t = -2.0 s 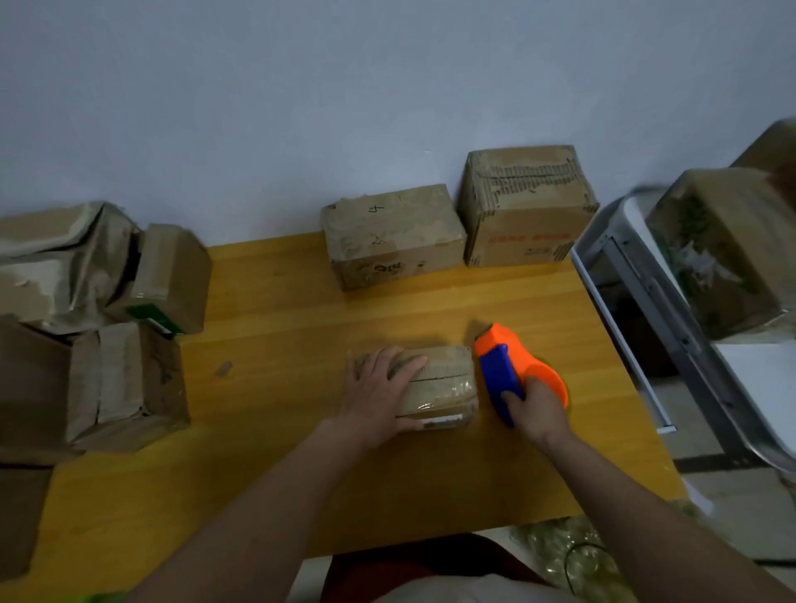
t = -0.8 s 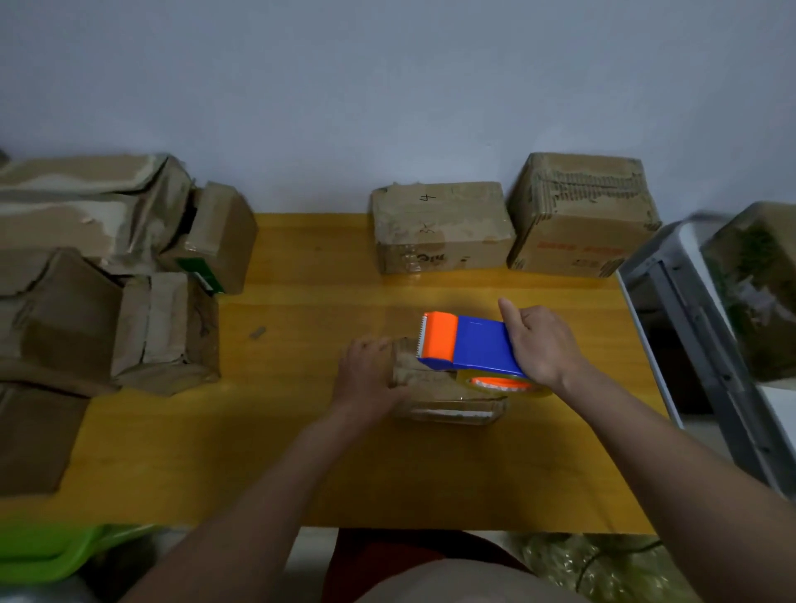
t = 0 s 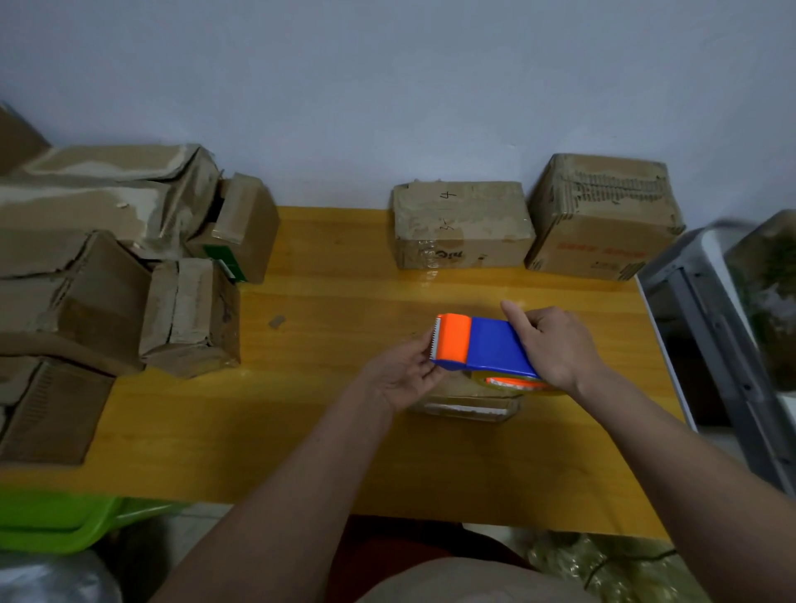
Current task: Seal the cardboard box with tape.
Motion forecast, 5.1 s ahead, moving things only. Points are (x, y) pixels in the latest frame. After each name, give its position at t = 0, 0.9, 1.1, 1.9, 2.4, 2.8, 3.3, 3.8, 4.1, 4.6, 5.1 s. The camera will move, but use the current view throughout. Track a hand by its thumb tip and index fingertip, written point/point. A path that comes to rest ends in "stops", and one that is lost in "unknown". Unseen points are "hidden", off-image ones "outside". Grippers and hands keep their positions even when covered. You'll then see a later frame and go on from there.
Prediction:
orange and blue tape dispenser: (494, 351) (495, 352) (493, 355) (482, 357) (481, 358) (481, 357) (511, 359) (513, 359) (563, 362) (558, 363) (608, 370)
left hand: (441, 333)/(443, 338) (439, 338)/(439, 340) (422, 347)/(422, 343) (395, 354)/(392, 358) (401, 398)/(392, 342) (424, 416)/(415, 330) (422, 427)/(417, 333) (468, 407)/(443, 318) (469, 407)/(445, 317) (507, 417)/(488, 320) (511, 411)/(488, 325)
right hand: (500, 301)/(517, 346) (484, 335)/(510, 357) (479, 344)/(506, 356) (446, 337)/(487, 339) (443, 341)/(483, 338) (446, 340)/(485, 340) (478, 347)/(523, 338) (481, 346)/(522, 336) (529, 349)/(571, 345) (527, 349)/(565, 342) (582, 362)/(616, 368)

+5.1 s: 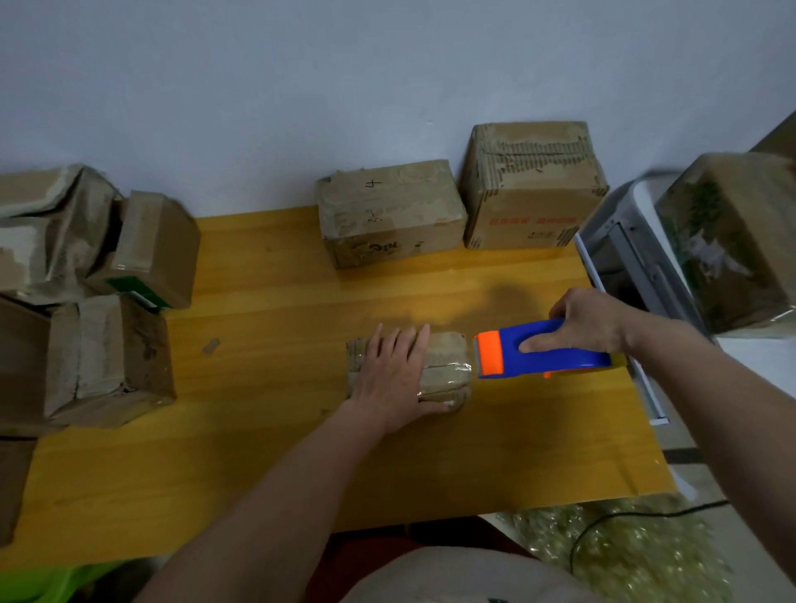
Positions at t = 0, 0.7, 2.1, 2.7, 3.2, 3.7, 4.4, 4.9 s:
small taped cardboard box: (409, 372) (378, 360) (373, 367) (370, 372) (369, 366) (364, 363) stops
orange and blue tape dispenser: (544, 349) (517, 359) (529, 346) (520, 396) stops
left hand: (457, 405)/(424, 319) (438, 398)/(426, 313) (436, 395)/(403, 306) (384, 441)/(367, 359) (375, 449)/(367, 360) (351, 421)/(342, 343) (314, 420)/(335, 347) (363, 407)/(308, 348)
right hand: (517, 347)/(552, 346) (504, 355)/(522, 363) (512, 342)/(539, 353) (419, 369)/(424, 343) (405, 347)/(420, 325) (358, 370)/(366, 337) (363, 386)/(380, 359) (389, 362)/(423, 327)

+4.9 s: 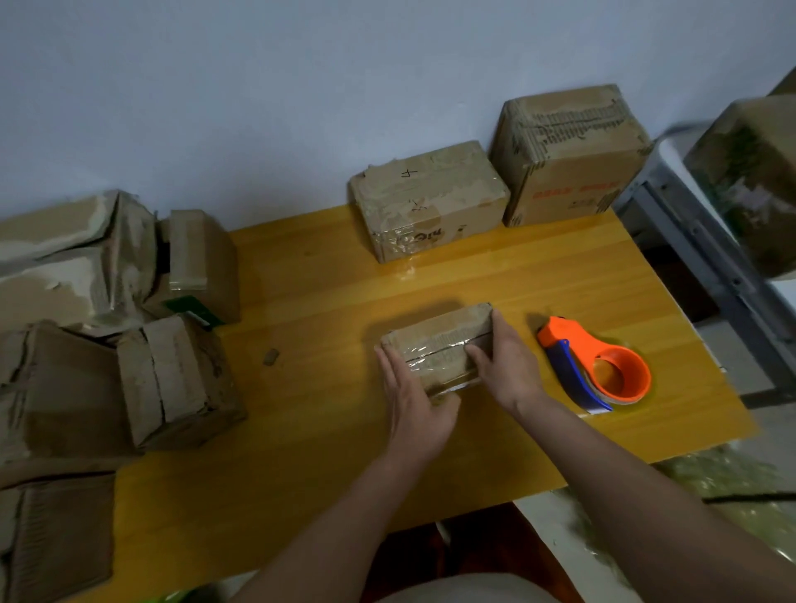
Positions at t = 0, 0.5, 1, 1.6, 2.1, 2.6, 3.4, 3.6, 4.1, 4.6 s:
small taped cardboard box: (439, 351) (443, 352) (441, 347) (441, 318) stops
orange and blue tape dispenser: (593, 364) (593, 364) (593, 364) (592, 355) (560, 347) (583, 377) (588, 380) (559, 363) (521, 342) (521, 344)
left hand: (454, 393)/(387, 342) (413, 341)/(406, 313) (501, 401)/(453, 323) (458, 362)/(474, 310) (481, 311)/(484, 280) (509, 343)/(519, 335) (442, 359)/(445, 363) (422, 363)/(424, 365) (410, 365)/(412, 364) (420, 395)/(397, 364)
right hand: (469, 346)/(495, 307) (464, 361)/(490, 329) (479, 351)/(508, 362) (564, 376)/(599, 361) (591, 372)/(592, 370) (595, 396)/(578, 383) (575, 408)/(569, 386) (528, 368)/(560, 359) (486, 356)/(516, 330) (492, 357)/(517, 335)

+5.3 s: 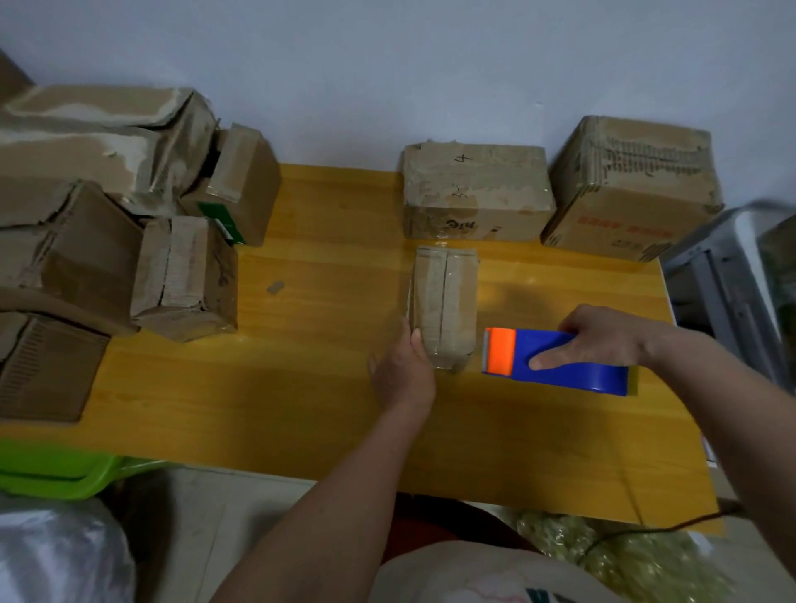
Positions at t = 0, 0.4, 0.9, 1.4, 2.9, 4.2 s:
small taped cardboard box: (443, 308) (444, 307) (445, 309) (443, 309) (398, 335) (390, 337)
orange and blue tape dispenser: (556, 359) (547, 359) (594, 369) (541, 358) (569, 384) (569, 384)
left hand: (409, 329)/(401, 313) (410, 330)/(397, 290) (451, 392)/(472, 320) (463, 394)/(476, 316) (432, 374)/(424, 285) (430, 375)/(431, 287)
right hand: (524, 365)/(554, 362) (514, 360)/(545, 357) (561, 372)/(587, 372) (505, 352)/(537, 338) (451, 316)/(442, 300) (457, 316)/(453, 303)

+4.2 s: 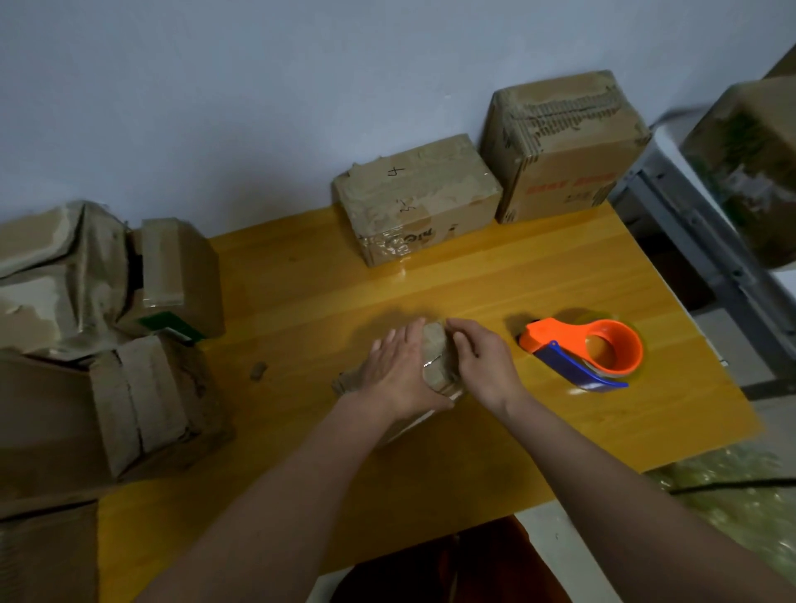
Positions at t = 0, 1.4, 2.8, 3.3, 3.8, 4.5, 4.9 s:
small taped cardboard box: (400, 379) (396, 399) (415, 391) (422, 377) (429, 362) stops
orange and blue tape dispenser: (582, 352) (582, 352) (582, 352) (582, 352) (582, 345) (552, 334) (570, 346)
left hand: (456, 402)/(419, 312) (448, 381)/(400, 316) (450, 381)/(359, 330) (423, 435)/(457, 348) (489, 374)/(436, 311) (505, 280)/(516, 286) (522, 300)/(530, 300)
right hand: (458, 334)/(447, 320) (478, 330)/(470, 335) (448, 369)/(438, 354) (461, 351)/(459, 335) (567, 370)/(591, 345) (575, 361)/(560, 356) (579, 375)/(554, 359)

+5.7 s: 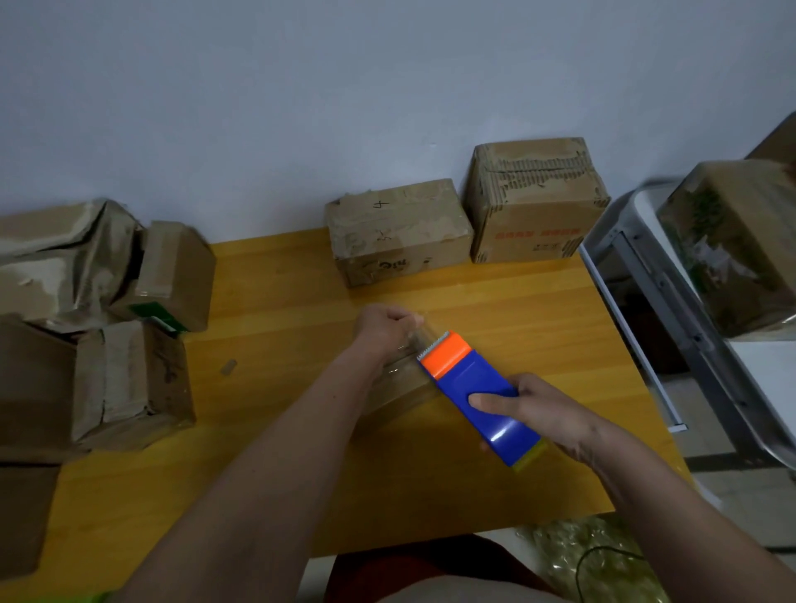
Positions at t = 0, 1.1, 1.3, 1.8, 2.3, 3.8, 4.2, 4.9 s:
small taped cardboard box: (389, 382) (389, 382) (389, 382) (381, 373) (384, 375) (378, 365) (380, 379) (378, 379)
orange and blue tape dispenser: (483, 399) (448, 380) (452, 384) (479, 421) (483, 423) (515, 382) (543, 386) (542, 391)
left hand: (420, 319)/(419, 320) (400, 320)/(366, 303) (412, 323)/(413, 330) (407, 315)/(405, 329) (423, 403)/(431, 338) (439, 359)/(386, 310) (445, 386)/(400, 316) (434, 375)/(394, 320)
right hand: (468, 403)/(470, 413) (427, 369)/(449, 389) (430, 374)/(446, 391) (460, 411)/(466, 432) (470, 419)/(475, 429) (496, 383)/(526, 394) (522, 399)/(555, 383) (427, 369)/(427, 351)

